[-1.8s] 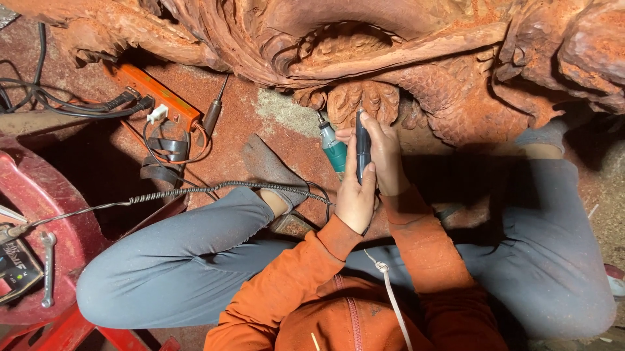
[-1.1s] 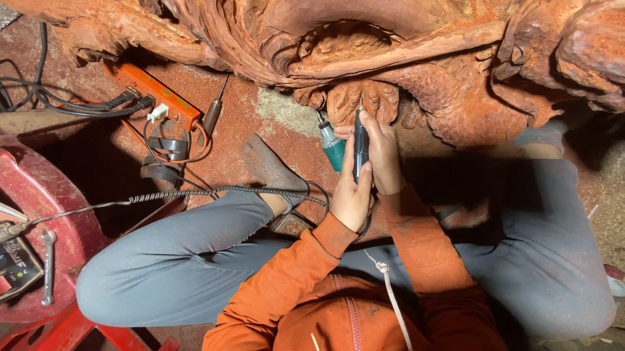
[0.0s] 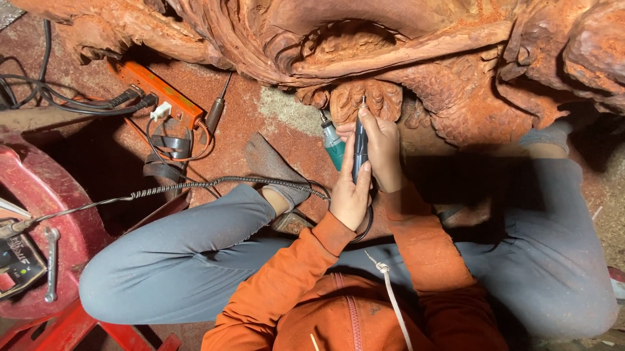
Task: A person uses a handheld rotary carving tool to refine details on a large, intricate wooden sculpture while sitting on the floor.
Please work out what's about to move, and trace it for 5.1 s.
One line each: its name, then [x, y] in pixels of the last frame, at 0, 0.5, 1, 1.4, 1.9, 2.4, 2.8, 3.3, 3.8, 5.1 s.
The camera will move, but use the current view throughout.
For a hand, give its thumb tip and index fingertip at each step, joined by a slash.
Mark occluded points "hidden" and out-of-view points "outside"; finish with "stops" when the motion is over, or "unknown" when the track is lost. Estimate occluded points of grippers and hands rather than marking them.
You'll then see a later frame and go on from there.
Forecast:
black rotary carving handpiece: [360, 145] [359, 146] [360, 145] [360, 145] [358, 150] [356, 149] [356, 150] [345, 144] [335, 137] [330, 135]
left hand: [366, 163]/[351, 130] [364, 165]/[348, 134] [368, 161]/[350, 128] [368, 162]/[349, 130] [366, 169]/[349, 138] [359, 167]/[346, 137] [357, 167]/[342, 137] [345, 165]/[339, 128] [338, 156]/[339, 123] [330, 154]/[333, 118]
right hand: [365, 111]/[345, 127] [359, 113]/[340, 126] [362, 111]/[341, 127] [361, 112]/[341, 132] [355, 112]/[334, 127] [358, 110]/[336, 128] [355, 111]/[333, 129] [360, 106]/[334, 118] [360, 102]/[332, 110] [356, 104]/[328, 110]

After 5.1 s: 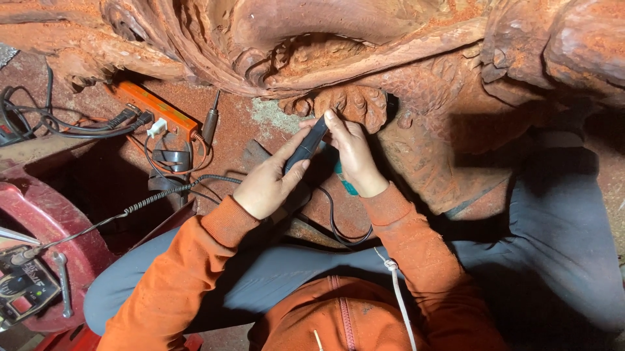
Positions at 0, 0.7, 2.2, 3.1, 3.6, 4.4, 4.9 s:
black rotary carving handpiece: [308, 144] [303, 142] [327, 129] [311, 153] [308, 155] [312, 156] [314, 156]
left hand: [308, 163]/[309, 127] [305, 159]/[307, 120] [329, 146]/[325, 116] [315, 173]/[312, 136] stops
right hand: [329, 111]/[305, 119] [315, 102]/[298, 125] [339, 93]/[338, 103] [316, 116]/[319, 140] [318, 117]/[324, 145] stops

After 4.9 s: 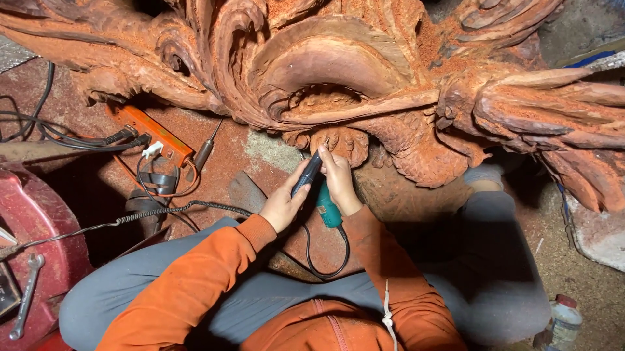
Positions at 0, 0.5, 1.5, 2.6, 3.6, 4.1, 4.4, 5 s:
black rotary carving handpiece: [309, 173] [314, 172] [331, 173] [351, 175] stops
left hand: [308, 189]/[309, 160] [316, 188]/[316, 159] [332, 188]/[322, 174] [366, 180]/[361, 181] [366, 182]/[362, 177] [366, 184]/[362, 186] stops
right hand: [320, 141]/[319, 165] [328, 142]/[309, 155] [341, 141]/[321, 153] [350, 146]/[347, 171] [351, 145]/[347, 170] [353, 144]/[348, 169] stops

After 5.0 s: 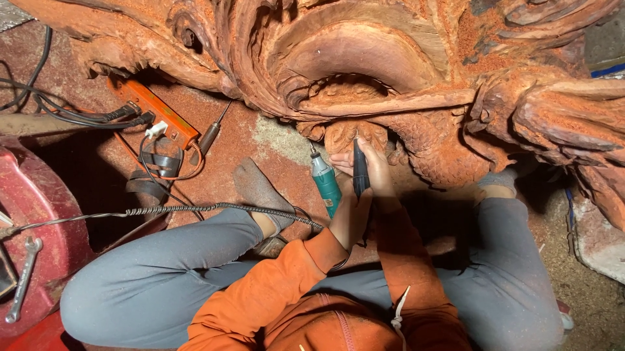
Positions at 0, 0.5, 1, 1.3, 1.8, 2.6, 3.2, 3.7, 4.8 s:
black rotary carving handpiece: [360, 170] [359, 172] [359, 172] [354, 175] [325, 170] [356, 167] [342, 167] [338, 162] [313, 150]
left hand: [374, 185]/[367, 184] [379, 181]/[374, 174] [372, 189]/[363, 182] [368, 190]/[360, 183] [321, 184]/[321, 160] [362, 185]/[347, 154] [342, 182]/[337, 151] [338, 178]/[335, 148] [313, 164]/[316, 138]
right hand: [367, 137]/[358, 164] [364, 140]/[355, 167] [363, 140]/[355, 166] [355, 145]/[349, 171] [341, 142]/[320, 148] [357, 135]/[347, 153] [351, 132]/[338, 149] [352, 129]/[340, 144] [333, 127]/[322, 141]

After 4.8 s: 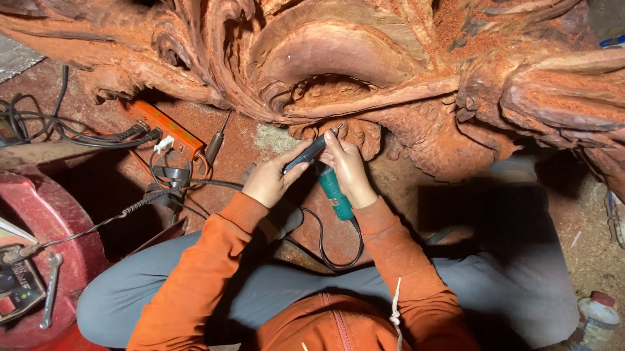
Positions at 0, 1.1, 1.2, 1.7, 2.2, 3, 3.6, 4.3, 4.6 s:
black rotary carving handpiece: [309, 153] [309, 152] [309, 151] [313, 152] [313, 154] [319, 150] [315, 153] [322, 159] [326, 157]
left hand: [309, 167]/[310, 142] [306, 166]/[309, 141] [307, 166]/[309, 141] [311, 168]/[314, 142] [312, 169]/[312, 143] [316, 166]/[317, 141] [312, 168]/[313, 142] [320, 175]/[317, 148] [325, 174]/[323, 147]
right hand: [326, 129]/[319, 143] [330, 130]/[319, 141] [329, 129]/[319, 141] [334, 126]/[327, 147] [331, 124]/[329, 149] [338, 129]/[329, 145] [331, 121]/[331, 149] [329, 122]/[324, 143] [335, 119]/[330, 143]

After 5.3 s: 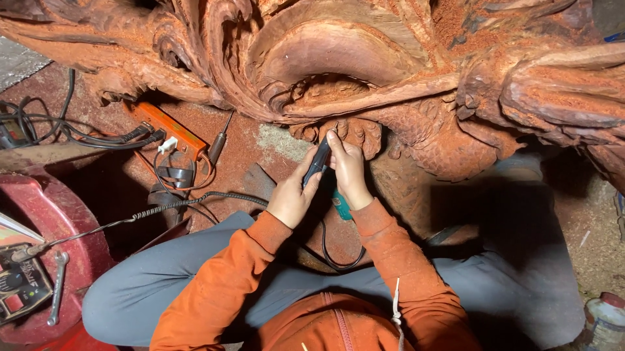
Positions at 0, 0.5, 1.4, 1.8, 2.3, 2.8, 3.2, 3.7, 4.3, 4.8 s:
black rotary carving handpiece: [318, 161] [317, 159] [326, 186] [336, 177] [333, 179] [329, 182] [347, 175] [355, 175] [357, 169] [333, 170]
left hand: [319, 177]/[316, 148] [319, 174]/[316, 146] [324, 199]/[321, 174] [340, 190]/[331, 163] [336, 190]/[329, 163] [331, 190]/[323, 164] [350, 190]/[337, 164] [359, 191]/[350, 171] [361, 183]/[353, 166] [335, 183]/[332, 167]
right hand: [328, 127]/[325, 152] [329, 127]/[324, 149] [327, 157]/[321, 170] [340, 143]/[326, 155] [337, 145]/[324, 157] [328, 147]/[321, 157] [342, 141]/[332, 155] [350, 143]/[342, 158] [354, 136]/[351, 152] [337, 132]/[331, 154]

